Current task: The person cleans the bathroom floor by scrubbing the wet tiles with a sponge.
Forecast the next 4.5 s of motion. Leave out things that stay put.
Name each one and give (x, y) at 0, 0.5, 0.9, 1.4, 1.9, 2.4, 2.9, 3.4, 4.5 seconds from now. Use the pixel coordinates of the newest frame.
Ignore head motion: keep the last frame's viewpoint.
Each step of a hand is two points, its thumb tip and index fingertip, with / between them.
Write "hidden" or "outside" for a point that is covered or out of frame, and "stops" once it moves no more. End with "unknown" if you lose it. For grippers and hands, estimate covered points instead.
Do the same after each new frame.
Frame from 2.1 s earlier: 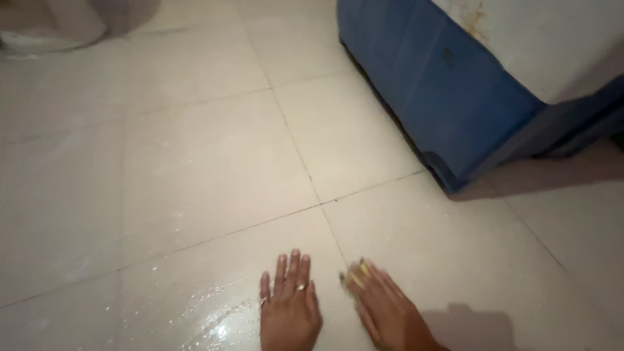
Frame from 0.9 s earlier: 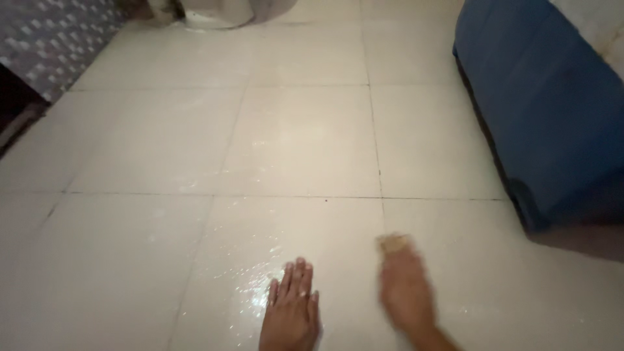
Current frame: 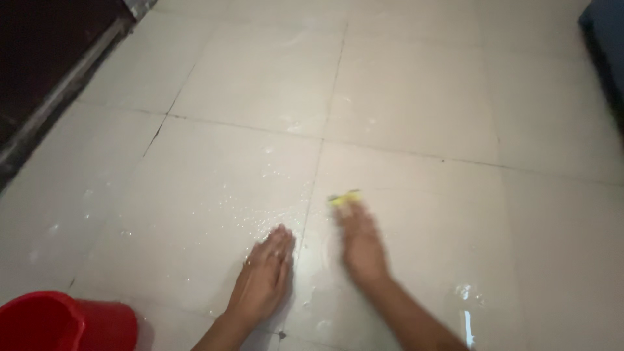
yellow and green sponge: (346, 203) (467, 230) (303, 259) (394, 192) (426, 239) (440, 268) (416, 230) (523, 226) outside
left hand: (284, 260)/(290, 236) (281, 258)/(280, 229) (277, 254)/(274, 228) (270, 249)/(270, 226) (295, 250)/(289, 219) (336, 251)/(333, 222) (345, 255)/(344, 227) (347, 255)/(347, 225) (458, 263)/(445, 228)
right hand: (357, 239)/(341, 206) (455, 248)/(467, 234) (311, 279)/(297, 251) (378, 208)/(382, 183) (418, 262)/(414, 234) (437, 292)/(427, 262) (406, 255)/(406, 225) (500, 234)/(513, 213) outside

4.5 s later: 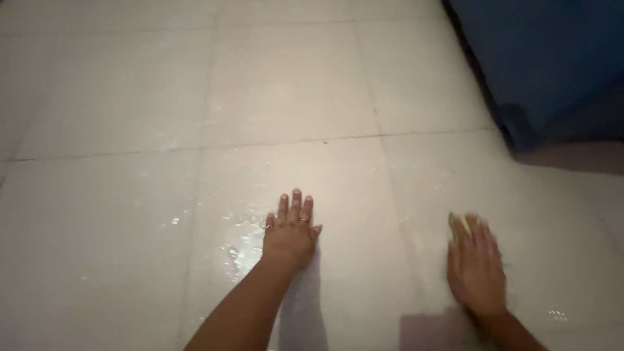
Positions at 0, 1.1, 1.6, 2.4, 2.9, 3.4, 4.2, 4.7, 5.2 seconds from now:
yellow and green sponge: (465, 225) (469, 241) (495, 185) outside (619, 275) (601, 253) outside (556, 258) (451, 230)
left hand: (318, 225)/(308, 196) (453, 245)/(443, 212) (451, 246)/(430, 215) (533, 277)/(539, 238) (536, 287)/(517, 251) (539, 280)/(522, 245) (545, 265)/(523, 231) (484, 258)/(467, 226) (415, 271)/(397, 242)
right hand: (453, 244)/(458, 217) (488, 273)/(469, 244) (494, 209)/(497, 181) outside (614, 321)/(603, 279) (593, 287)/(593, 249) (617, 286)/(623, 249) (568, 299)/(559, 260) (460, 260)/(442, 229)

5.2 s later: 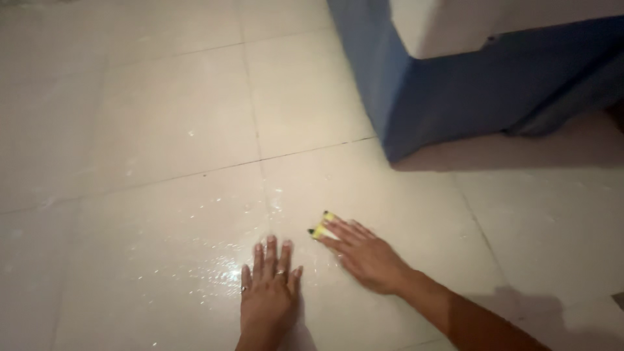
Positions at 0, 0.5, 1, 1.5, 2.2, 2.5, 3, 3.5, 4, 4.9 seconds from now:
yellow and green sponge: (324, 228) (236, 268) (236, 282) (205, 254) (132, 261) outside outside outside outside outside
left hand: (296, 272)/(285, 244) (224, 305)/(214, 282) (157, 347)/(166, 305) outside outside outside outside outside outside outside
right hand: (331, 257)/(317, 228) (259, 282)/(235, 259) (279, 292)/(233, 276) (217, 279)/(191, 255) (139, 290)/(125, 261) outside outside outside outside outside

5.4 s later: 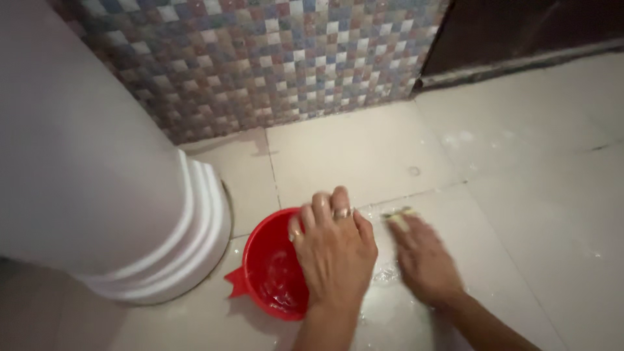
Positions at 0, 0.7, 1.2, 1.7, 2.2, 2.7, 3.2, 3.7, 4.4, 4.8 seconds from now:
yellow and green sponge: (401, 219) (296, 225) (392, 157) (398, 109) (247, 117) (186, 122) (238, 109) (291, 96) (292, 98) (232, 104)
red plastic mug: (281, 264) (200, 324) hidden hidden hidden hidden hidden hidden hidden hidden
left hand: (356, 216)/(334, 198) (267, 298)/(263, 294) (279, 216)/(283, 212) (278, 163)/(270, 142) (234, 144)/(216, 124) (211, 143)/(196, 129) (217, 137)/(200, 120) (221, 137)/(204, 117) (225, 139)/(207, 119) (220, 138)/(200, 119)
right hand: (401, 248)/(394, 219) (301, 255)/(289, 229) (377, 175)/(382, 156) (387, 127)/(392, 107) (261, 125)/(256, 115) (202, 128)/(197, 126) (243, 110)/(241, 107) (295, 108)/(285, 100) (295, 105)/(288, 101) (239, 108)/(234, 111)

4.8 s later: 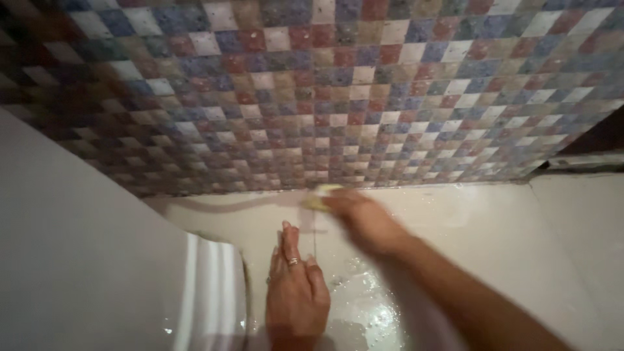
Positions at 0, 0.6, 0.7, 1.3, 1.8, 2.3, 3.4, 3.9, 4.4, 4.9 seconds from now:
yellow and green sponge: (323, 198) (301, 201) (353, 197) (381, 204) (522, 202) (588, 221) (327, 330) (354, 274) (410, 321) outside
left hand: (311, 261)/(286, 227) (331, 256)/(306, 219) (338, 255)/(317, 220) (405, 261)/(385, 226) (453, 276)/(433, 239) (441, 294)/(416, 258) outside outside outside outside
right hand: (334, 208)/(322, 203) (328, 220)/(307, 203) (375, 214)/(355, 200) (408, 226)/(390, 206) (513, 226)/(502, 205) (574, 249)/(569, 214) outside/(332, 334) (350, 316)/(346, 278) outside/(397, 324) outside

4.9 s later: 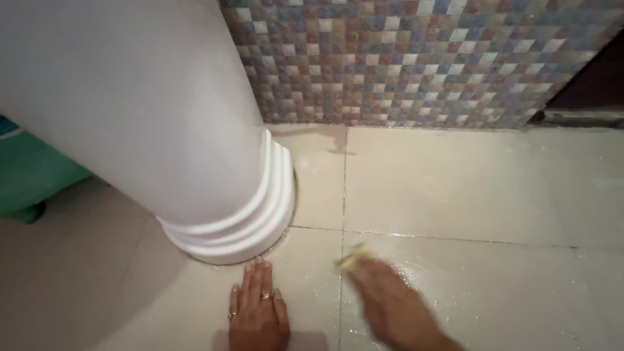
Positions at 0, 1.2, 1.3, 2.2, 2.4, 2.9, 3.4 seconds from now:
yellow and green sponge: (354, 259) (388, 253) (425, 254) (449, 210) (350, 238) (349, 235) (308, 267)
left hand: (275, 291)/(266, 262) (345, 288)/(331, 260) (347, 291)/(333, 261) (326, 329)/(310, 299) (320, 328)/(304, 297) (265, 330)/(248, 303) outside
right hand: (369, 288)/(352, 259) (406, 280)/(389, 254) (442, 281)/(422, 256) (429, 237)/(425, 209) (355, 266)/(346, 242) (337, 271)/(334, 237) (308, 305)/(293, 273)

